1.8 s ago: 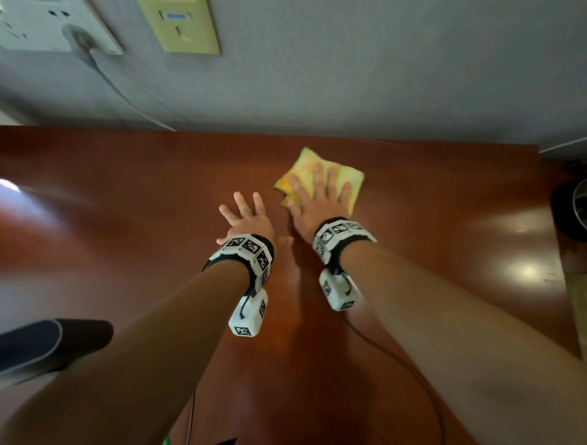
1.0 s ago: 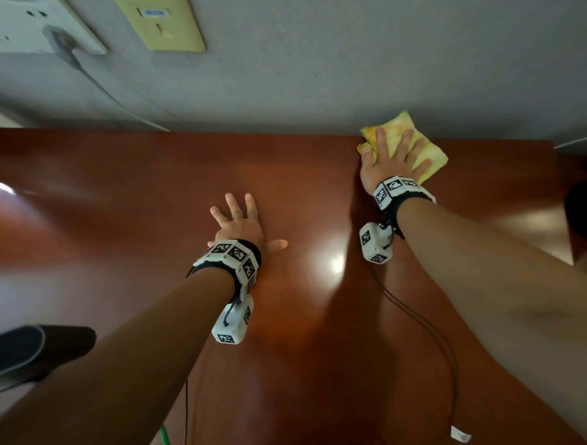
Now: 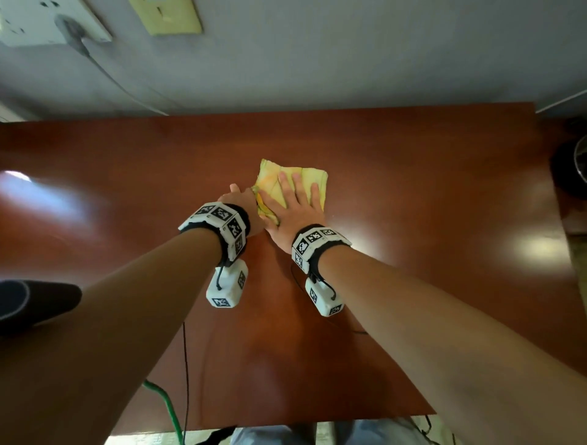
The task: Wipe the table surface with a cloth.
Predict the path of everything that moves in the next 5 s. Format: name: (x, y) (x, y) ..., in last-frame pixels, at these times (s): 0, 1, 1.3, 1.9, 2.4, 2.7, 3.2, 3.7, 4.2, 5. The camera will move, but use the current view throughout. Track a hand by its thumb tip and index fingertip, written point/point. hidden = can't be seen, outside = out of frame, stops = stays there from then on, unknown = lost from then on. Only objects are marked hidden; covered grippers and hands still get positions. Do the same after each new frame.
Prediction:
yellow cloth: (291, 189) (524, 198) (470, 191) (469, 180) (501, 147) (512, 119) (529, 149) (540, 265) (443, 277) (307, 307)
left hand: (263, 218)/(249, 191) (444, 256)/(420, 200) (444, 258)/(419, 198) (444, 258)/(419, 198) (424, 210)/(388, 162) (415, 212)/(380, 163) (418, 211)/(382, 164) (409, 252)/(390, 209) (314, 286)/(304, 254) (270, 317)/(263, 286)
right hand: (262, 214)/(261, 187) (488, 205)/(493, 182) (441, 210)/(438, 187) (439, 201)/(437, 177) (471, 160)/(471, 139) (479, 126)/(483, 109) (496, 160)/(500, 140) (499, 267)/(511, 244) (404, 283)/(415, 257) (283, 343)/(275, 310)

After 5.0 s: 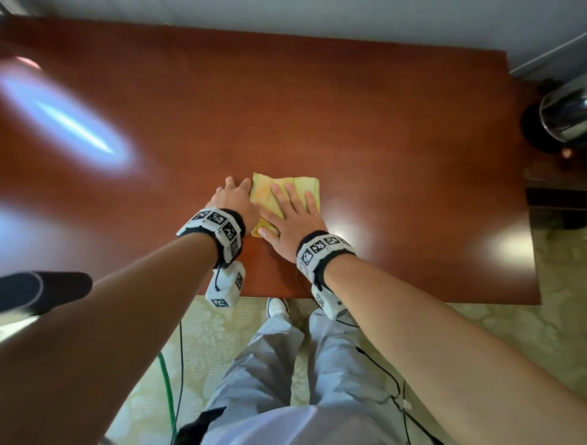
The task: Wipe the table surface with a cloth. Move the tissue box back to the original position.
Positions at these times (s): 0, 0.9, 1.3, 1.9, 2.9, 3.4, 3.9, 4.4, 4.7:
yellow cloth: (285, 200) (411, 232) (433, 253) (464, 252) (511, 249) (351, 236) (33, 269) outside outside
left hand: (252, 204)/(247, 181) (389, 216)/(387, 206) (420, 223)/(417, 214) (451, 229)/(442, 218) (501, 248)/(473, 221) (330, 227)/(325, 210) (26, 254)/(8, 247) outside outside
right hand: (261, 227)/(256, 202) (390, 248)/(380, 225) (446, 245)/(428, 235) (486, 237)/(478, 229) (529, 240)/(504, 223) (363, 211)/(353, 212) (80, 227)/(79, 232) outside outside

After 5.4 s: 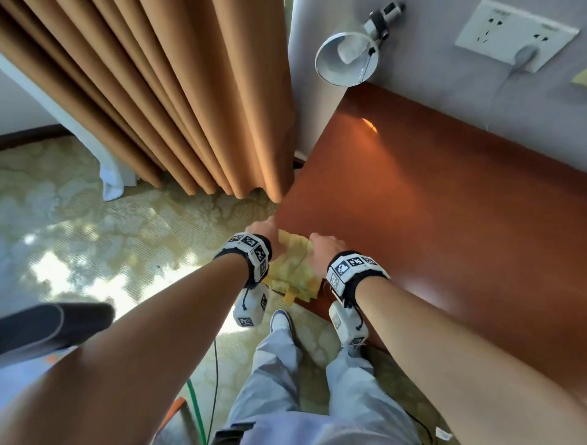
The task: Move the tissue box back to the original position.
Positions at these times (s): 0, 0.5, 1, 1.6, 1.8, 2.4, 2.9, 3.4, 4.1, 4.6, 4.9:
left hand: (283, 248)/(270, 226) (264, 248)/(261, 249) (257, 253)/(256, 253) (309, 187)/(303, 191) (370, 178)/(358, 166) outside outside outside outside outside outside
right hand: (311, 259)/(314, 247) (328, 250)/(326, 235) (325, 251)/(328, 244) (363, 212)/(365, 214) (410, 211)/(414, 201) outside outside outside outside outside outside

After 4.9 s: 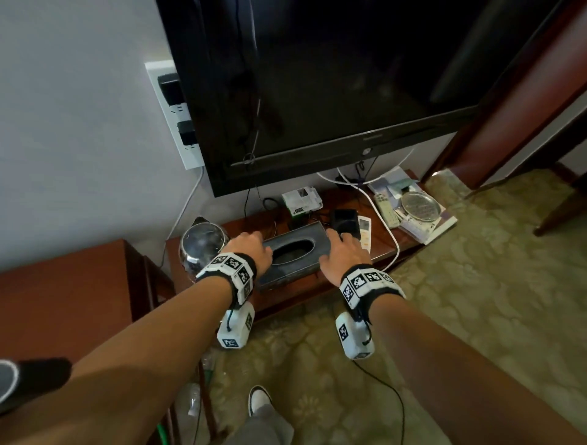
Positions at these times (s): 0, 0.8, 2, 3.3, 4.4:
dark gray tissue box: (293, 254) (291, 251) (292, 270) outside (54, 305)
left hand: (269, 246)/(258, 243) (273, 259)/(250, 250) (272, 280)/(243, 265) outside (21, 310)/(7, 284)
right hand: (323, 254)/(329, 229) (315, 240)/(318, 218) (309, 256)/(306, 234) (108, 401)/(93, 358) (91, 289)/(110, 257)

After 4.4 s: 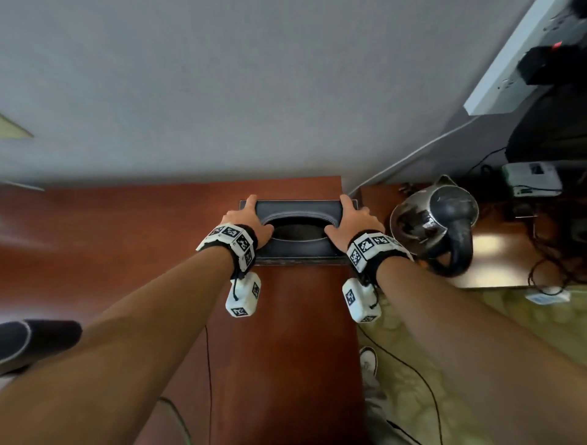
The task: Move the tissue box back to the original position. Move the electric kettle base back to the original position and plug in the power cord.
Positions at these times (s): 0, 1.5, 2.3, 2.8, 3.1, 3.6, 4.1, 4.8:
dark gray tissue box: (297, 230) (291, 195) (289, 195) (272, 195) stops
steel electric kettle: (436, 220) (436, 220) (436, 220) (436, 220) (436, 220) (436, 220) (441, 211) (407, 206)
left hand: (270, 226)/(256, 197) (262, 191)/(251, 166) (257, 188)/(244, 174) (312, 178)/(304, 181) (381, 200)/(370, 202) (440, 243)/(426, 249) (428, 242)/(415, 243) (392, 236)/(371, 221)
right hand: (329, 225)/(344, 197) (319, 187)/(333, 159) (319, 187)/(333, 159) (396, 193)/(403, 181) (463, 208)/(472, 195) (448, 251)/(455, 264) (464, 245)/(463, 238) (458, 243)/(463, 242)

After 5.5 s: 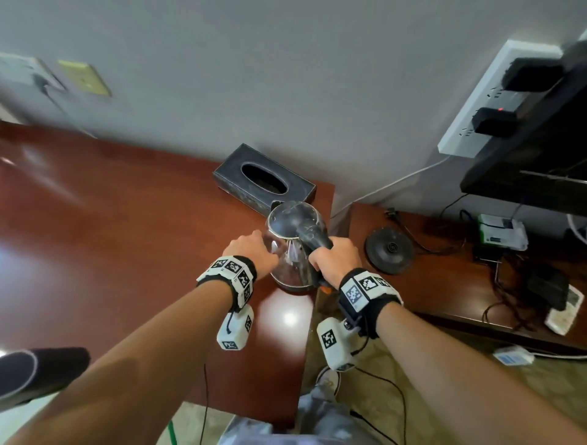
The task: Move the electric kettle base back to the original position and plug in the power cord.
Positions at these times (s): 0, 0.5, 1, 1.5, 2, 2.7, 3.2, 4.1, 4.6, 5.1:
dark gray tissue box: (263, 182) (263, 182) (263, 182) (263, 182) (266, 183) (284, 187) (293, 188) (290, 183) (290, 182) (294, 179)
steel electric kettle: (296, 242) (221, 229) (196, 231) (219, 242) stops
left hand: (277, 251)/(264, 245) (202, 244)/(188, 239) (164, 237)/(163, 232) (218, 172)/(218, 173) (249, 170)/(234, 154) (264, 174)/(259, 154) (271, 178)/(265, 158) (270, 171)/(265, 151) (266, 170)/(265, 153) (282, 176)/(272, 166)
right hand: (313, 262)/(312, 261) (231, 256)/(235, 253) (204, 258)/(209, 256) (276, 196)/(286, 195) (283, 185)/(299, 170) (309, 185)/(313, 163) (318, 184)/(319, 165) (314, 182)/(316, 163) (313, 182)/(316, 163) (328, 186)/(335, 173)

